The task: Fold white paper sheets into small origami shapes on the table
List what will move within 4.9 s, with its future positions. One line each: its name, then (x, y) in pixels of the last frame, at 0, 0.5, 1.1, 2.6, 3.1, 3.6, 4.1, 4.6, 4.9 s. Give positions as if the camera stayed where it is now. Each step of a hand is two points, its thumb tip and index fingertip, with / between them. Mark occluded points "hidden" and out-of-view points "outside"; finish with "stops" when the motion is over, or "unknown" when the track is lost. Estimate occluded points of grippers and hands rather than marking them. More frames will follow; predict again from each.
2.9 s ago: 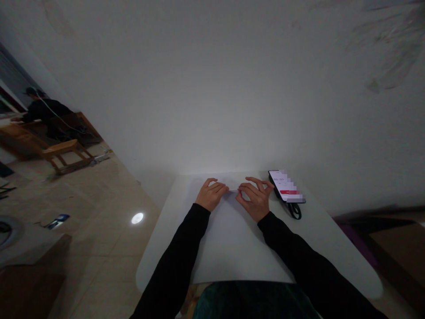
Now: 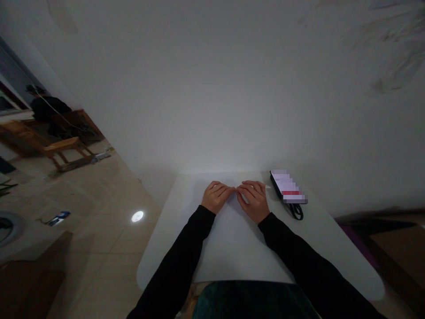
white paper sheet: (235, 187) (235, 178) (234, 187) (236, 179) (235, 182) (228, 186) (218, 179) (228, 214) (229, 227)
left hand: (231, 193)/(235, 191) (219, 185)/(222, 184) (232, 193)/(234, 191) (218, 182)/(215, 176) (219, 186)/(218, 173) (224, 185)/(222, 179) unknown
right hand: (239, 193)/(236, 192) (253, 183)/(251, 179) (239, 192)/(235, 191) (255, 179)/(254, 179) (254, 179)/(253, 179) (250, 181)/(250, 179) (246, 186)/(247, 185) (254, 193)/(256, 195) (251, 197)/(248, 199)

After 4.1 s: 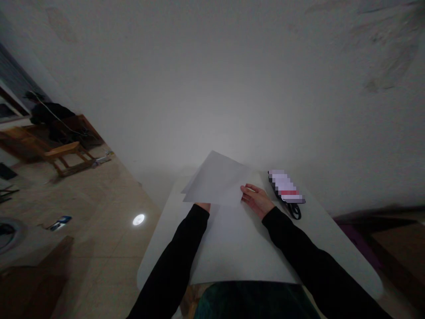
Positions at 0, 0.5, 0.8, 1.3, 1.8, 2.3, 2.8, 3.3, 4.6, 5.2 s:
white paper sheet: (216, 181) (227, 215) (229, 228) (236, 236) (240, 247) (238, 248) (237, 246) (240, 245) (243, 203) (244, 203)
right hand: (244, 187)/(245, 186) (253, 194)/(254, 196) (249, 198)/(247, 200) (240, 197)/(239, 197) (236, 202)/(238, 205) (237, 202)/(238, 206) (237, 201)/(238, 205) (238, 199)/(239, 203) (255, 180)/(255, 181) (253, 184)/(255, 184)

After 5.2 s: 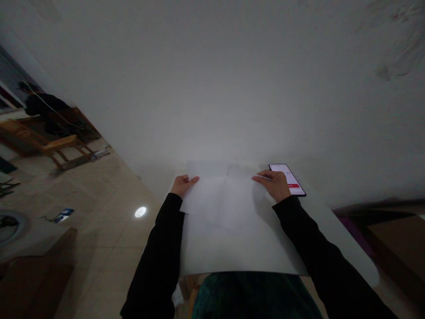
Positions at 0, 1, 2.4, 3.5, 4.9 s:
white paper sheet: (243, 197) (235, 182) hidden (252, 167) (245, 166)
white paper half sheet: (205, 191) (196, 168) (201, 163) (201, 166) (197, 174)
left hand: (199, 179)/(198, 179) (196, 176)/(195, 174) (199, 171)/(196, 168) (195, 169)/(193, 166) (201, 170)/(205, 173)

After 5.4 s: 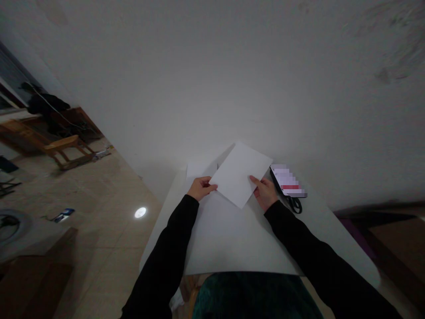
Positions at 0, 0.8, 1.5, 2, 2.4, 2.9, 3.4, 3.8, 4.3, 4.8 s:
white paper sheet: (240, 174) (228, 179) (229, 181) (238, 187) (238, 188) (240, 186) (240, 185) (240, 185) (240, 185) (230, 184)
left hand: (219, 187)/(217, 187) (220, 177)/(220, 171) (222, 177)/(218, 180) (230, 183)/(224, 173) (232, 184)/(229, 178) (232, 186)/(233, 183) (234, 185)/(234, 180) (235, 185)/(233, 178) (234, 185)/(233, 178) (224, 179)/(222, 176)
right hand: (251, 176)/(251, 174) (242, 195)/(235, 174) (231, 200)/(238, 172) (241, 185)/(244, 175) (242, 183)/(242, 181) (238, 187)/(238, 183) (237, 187)/(237, 184) (236, 188)/(237, 185) (235, 189)/(236, 186) (244, 181)/(244, 177)

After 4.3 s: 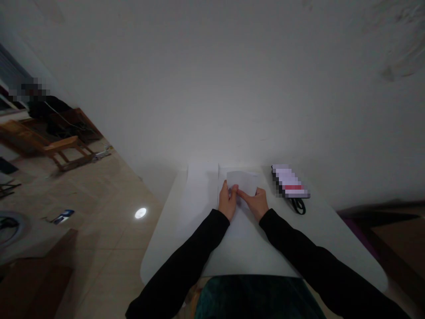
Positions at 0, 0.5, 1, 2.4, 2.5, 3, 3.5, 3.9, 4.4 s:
white paper sheet: (242, 185) (233, 184) (238, 186) (238, 191) (239, 190) (235, 187) (233, 183) (230, 182) (225, 180)
left hand: (236, 185)/(235, 178) (226, 180)/(223, 177) (230, 181)/(228, 178) (230, 184)/(229, 182) (230, 184)/(229, 182) (227, 181)/(226, 180) (224, 178)/(222, 177) (222, 178)/(220, 177) (218, 176)/(215, 174)
right hand: (238, 190)/(238, 187) (247, 181)/(247, 177) (247, 181)/(245, 183) (248, 179)/(248, 178) (243, 184)/(242, 183) (238, 189)/(235, 190) (236, 191)/(236, 197) (234, 192)/(238, 206) (234, 194)/(237, 209)

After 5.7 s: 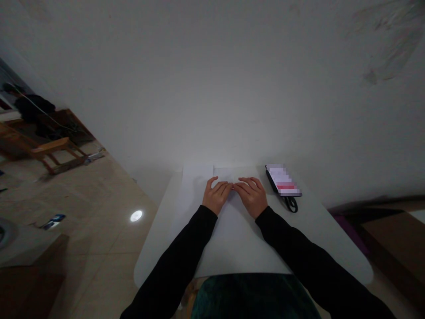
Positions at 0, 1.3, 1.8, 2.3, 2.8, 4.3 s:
white paper sheet: (229, 184) (231, 184) (229, 182) (217, 176) (228, 182) (224, 178)
left hand: (229, 190)/(235, 186) (228, 189)/(233, 187) (227, 189)/(233, 188) (198, 178)/(204, 176) (225, 190)/(233, 186) (205, 179)/(206, 176)
right hand: (237, 190)/(231, 188) (236, 188)/(234, 187) (235, 190)/(232, 188) (250, 181)/(247, 181) (235, 190)/(231, 189) (244, 184)/(241, 184)

